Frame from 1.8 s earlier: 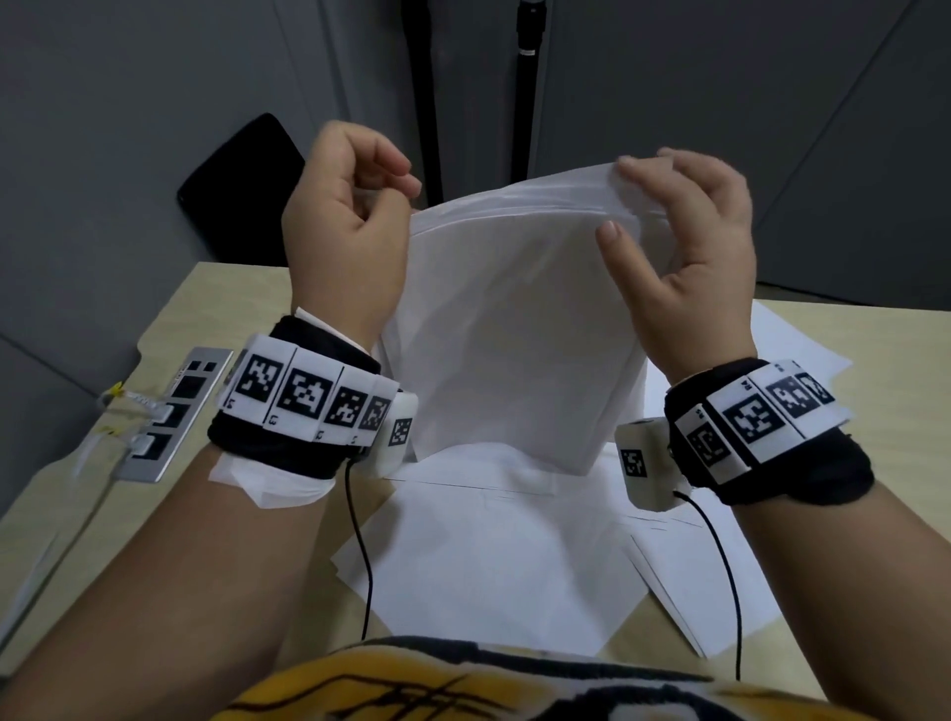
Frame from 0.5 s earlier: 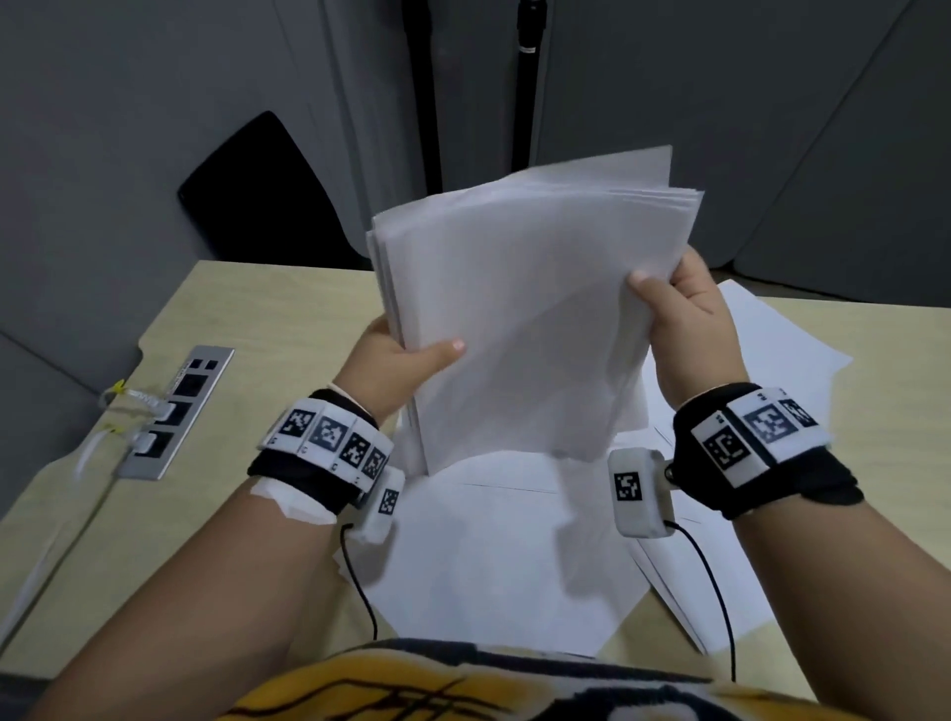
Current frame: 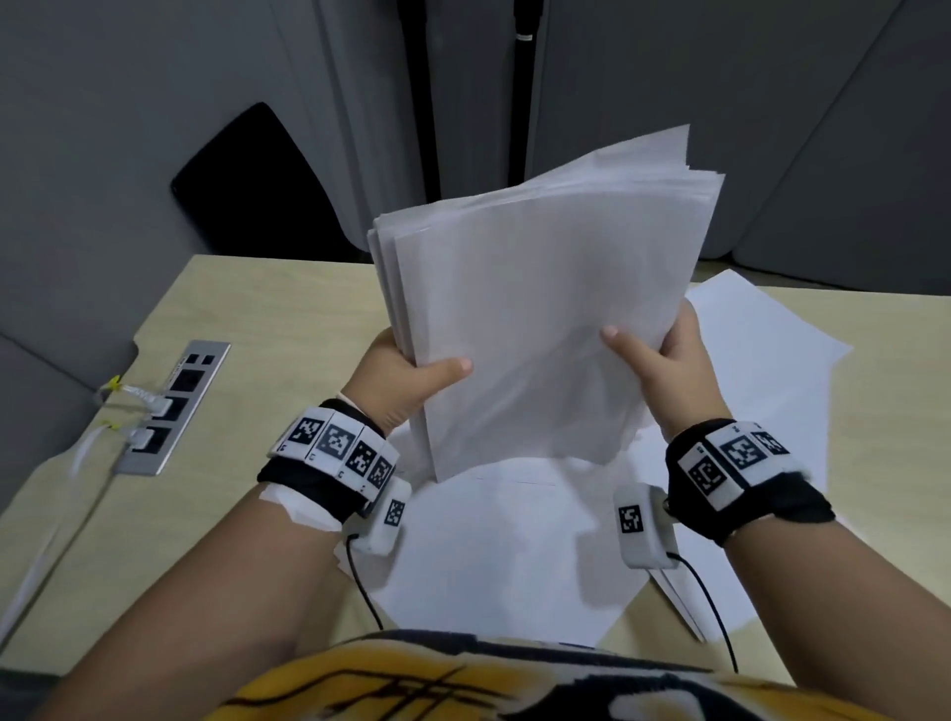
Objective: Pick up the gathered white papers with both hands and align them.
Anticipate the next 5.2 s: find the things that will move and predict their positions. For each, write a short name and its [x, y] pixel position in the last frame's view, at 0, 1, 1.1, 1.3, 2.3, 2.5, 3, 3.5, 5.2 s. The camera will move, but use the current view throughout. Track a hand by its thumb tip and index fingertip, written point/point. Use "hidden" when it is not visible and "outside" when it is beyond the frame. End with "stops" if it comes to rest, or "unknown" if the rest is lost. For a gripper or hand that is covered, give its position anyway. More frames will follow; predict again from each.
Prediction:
stack of white papers: [535, 320] [493, 465] [495, 462] [496, 464] [512, 468] [510, 475] [514, 507] [512, 468] [546, 477]
single white paper sheet: hidden [515, 450] [516, 444] [528, 435] [534, 453] [553, 424] [567, 307] [521, 464] hidden
left hand: [472, 362]/[464, 334] [439, 454]/[429, 439] [443, 453]/[431, 438] [438, 451]/[423, 438] [439, 462]/[435, 443] [441, 459]/[423, 449] [429, 426]/[428, 446] [453, 456]/[433, 437] unknown
right hand: [603, 327]/[633, 288] [596, 407]/[588, 416] [603, 387]/[589, 393] [615, 375]/[607, 368] [632, 396]/[636, 409] [661, 341]/[659, 348] [691, 314]/[685, 300] [615, 444]/[627, 423] [675, 526]/[612, 470]

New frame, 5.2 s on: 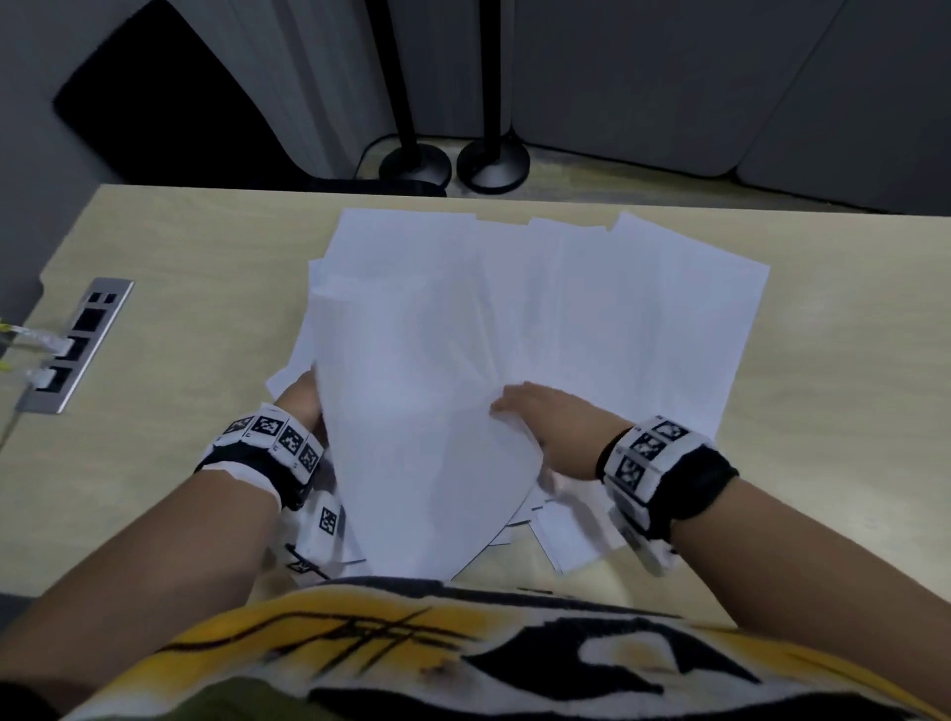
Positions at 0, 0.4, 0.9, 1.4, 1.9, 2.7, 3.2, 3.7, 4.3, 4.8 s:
stack of white papers: [423, 416] [434, 420] [444, 407] [443, 402] [429, 407] [449, 418] [458, 410] [448, 420] [445, 412] [439, 406]
bunch of loose white sheets: [646, 334] [648, 339] [612, 332] [655, 285] [669, 140] [502, 370] [540, 318] [551, 316] stops
right hand: [549, 464]/[495, 409] [621, 371]/[728, 391] [651, 381]/[659, 382] [712, 347]/[713, 350] [721, 223]/[740, 178] [527, 411]/[586, 399] [584, 413]/[596, 401] [527, 442]/[557, 407] [553, 378]/[555, 381] [532, 370]/[540, 390]

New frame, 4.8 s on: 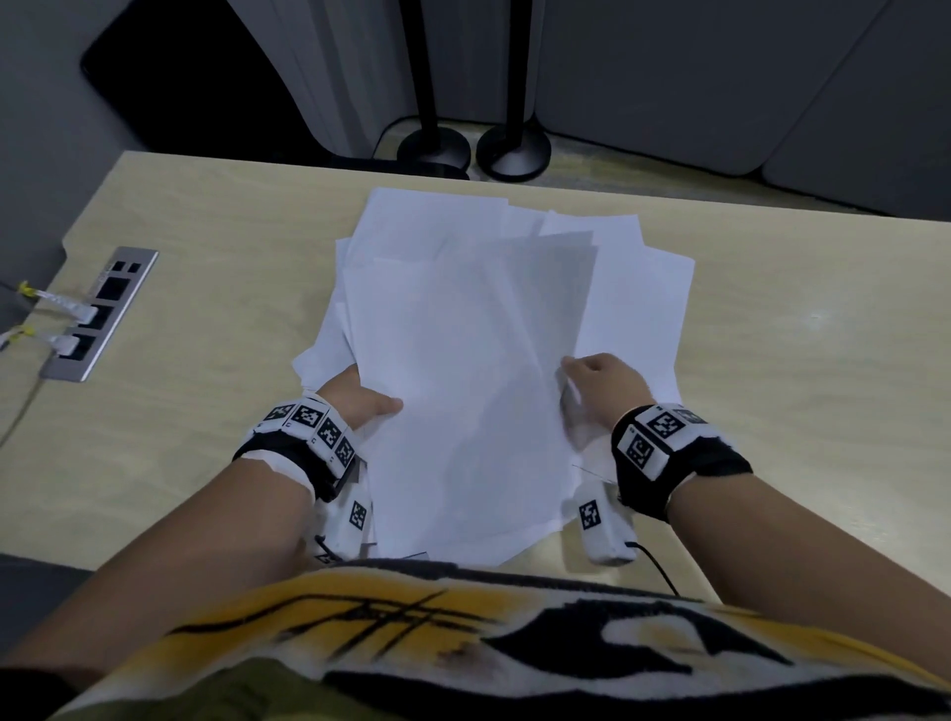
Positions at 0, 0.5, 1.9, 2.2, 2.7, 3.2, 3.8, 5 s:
stack of white papers: [468, 394] [484, 388] [464, 403] [471, 361] [508, 141] [503, 179] [516, 168] [516, 201]
bunch of loose white sheets: [632, 305] [605, 328] [571, 311] hidden hidden hidden hidden hidden
left hand: [403, 405]/[389, 377] [397, 405]/[378, 374] [417, 359]/[394, 365] [397, 354]/[395, 329] [388, 231]/[384, 202] [390, 195]/[375, 160] [377, 136]/[349, 90] [425, 171]/[423, 117]
right hand: [566, 361]/[572, 383] [630, 378]/[637, 384] [542, 417]/[557, 388] [552, 362]/[615, 333] [602, 228]/[618, 222] [608, 203]/[637, 162] [677, 121]/[675, 105] [686, 90]/[684, 22]

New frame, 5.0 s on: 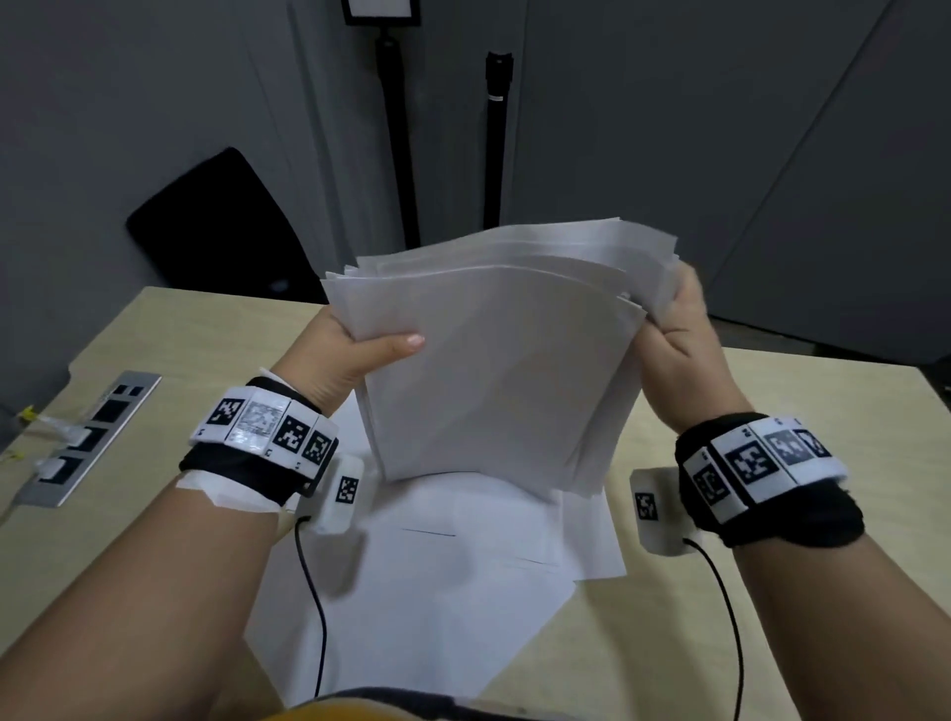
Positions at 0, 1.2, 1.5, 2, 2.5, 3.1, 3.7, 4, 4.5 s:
stack of white papers: [498, 364] [494, 375] [496, 373] [493, 373] [494, 351] [506, 309] [507, 273] [508, 362] [509, 361]
left hand: [428, 343]/[426, 299] [412, 245]/[412, 247] [408, 254]/[396, 237] [415, 334]/[406, 312] [402, 311]/[396, 281] [430, 365]/[418, 336] [418, 334]/[416, 321] [445, 354]/[434, 333] [423, 342]/[423, 344]
right hand: [616, 295]/[608, 259] [550, 298]/[570, 228] [591, 296]/[642, 223] [571, 344]/[609, 295] [566, 375]/[572, 357] [592, 329]/[596, 325] [573, 350]/[577, 356] [568, 369]/[572, 357] [556, 365]/[590, 326]

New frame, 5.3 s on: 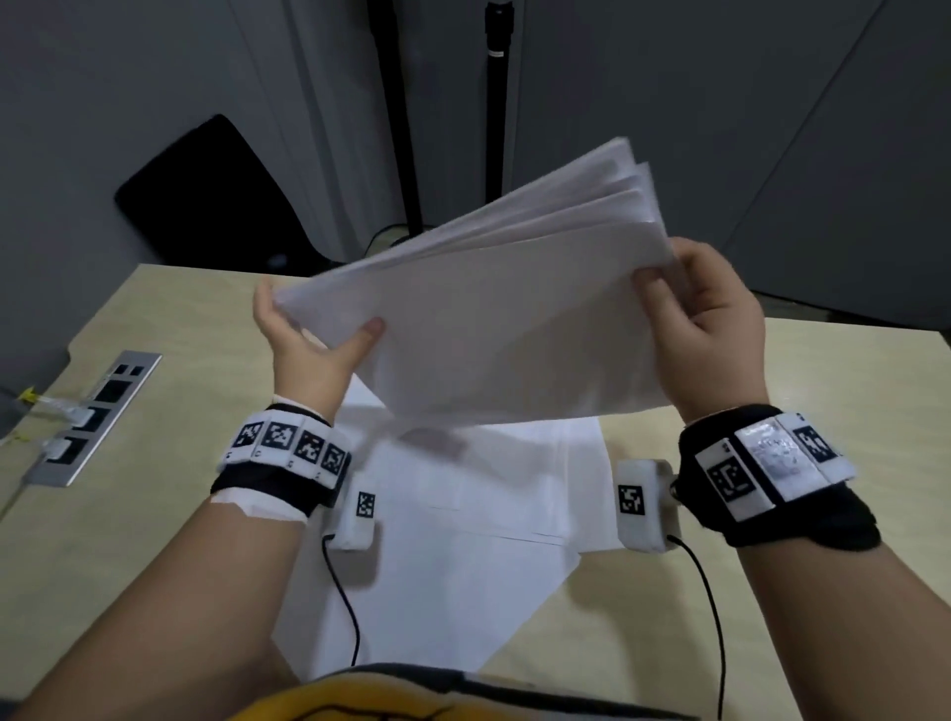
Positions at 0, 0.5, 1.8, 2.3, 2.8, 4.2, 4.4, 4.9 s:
stack of white papers: [498, 312] [486, 339] [489, 372] [484, 361] [517, 290] [505, 338] [509, 316] [501, 333]
left hand: [377, 320]/[273, 282] [351, 343]/[354, 315] [376, 380]/[363, 354] [434, 322]/[443, 306] [423, 320]/[400, 290] [441, 301]/[441, 290] [421, 262]/[401, 236] [390, 238]/[374, 194]
right hand: [648, 272]/[639, 261] [617, 337]/[615, 316] [611, 350]/[657, 308] [531, 334]/[522, 327] [597, 282]/[597, 284] [595, 314]/[595, 286] [606, 289]/[618, 255] [590, 295]/[651, 215]

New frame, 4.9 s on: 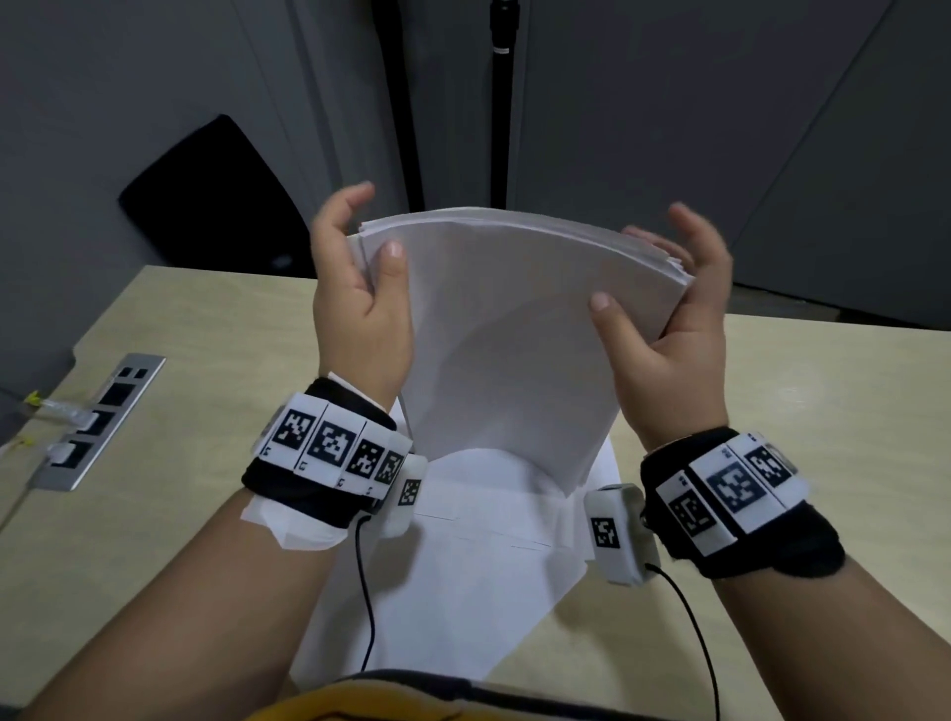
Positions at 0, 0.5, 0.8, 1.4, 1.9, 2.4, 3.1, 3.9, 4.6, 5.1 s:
stack of white papers: [508, 339] [514, 344] [510, 318] [517, 361] [478, 347] [494, 339] [496, 362] [488, 377] [487, 374] [501, 368]
left hand: [394, 241]/[377, 197] [379, 237]/[374, 213] [419, 282]/[408, 265] [461, 293]/[480, 272] [343, 313]/[347, 290] [362, 342]/[352, 315] [385, 358]/[379, 350] [348, 301]/[353, 321] [397, 346]/[357, 315] [456, 312]/[463, 299]
right hand: [601, 300]/[665, 216] [594, 294]/[633, 241] [576, 306]/[577, 318] [539, 328]/[535, 325] [630, 328]/[671, 297] [617, 346]/[626, 328] [619, 357]/[625, 352] [605, 352]/[603, 318] [626, 352]/[617, 336] [575, 351]/[555, 297]

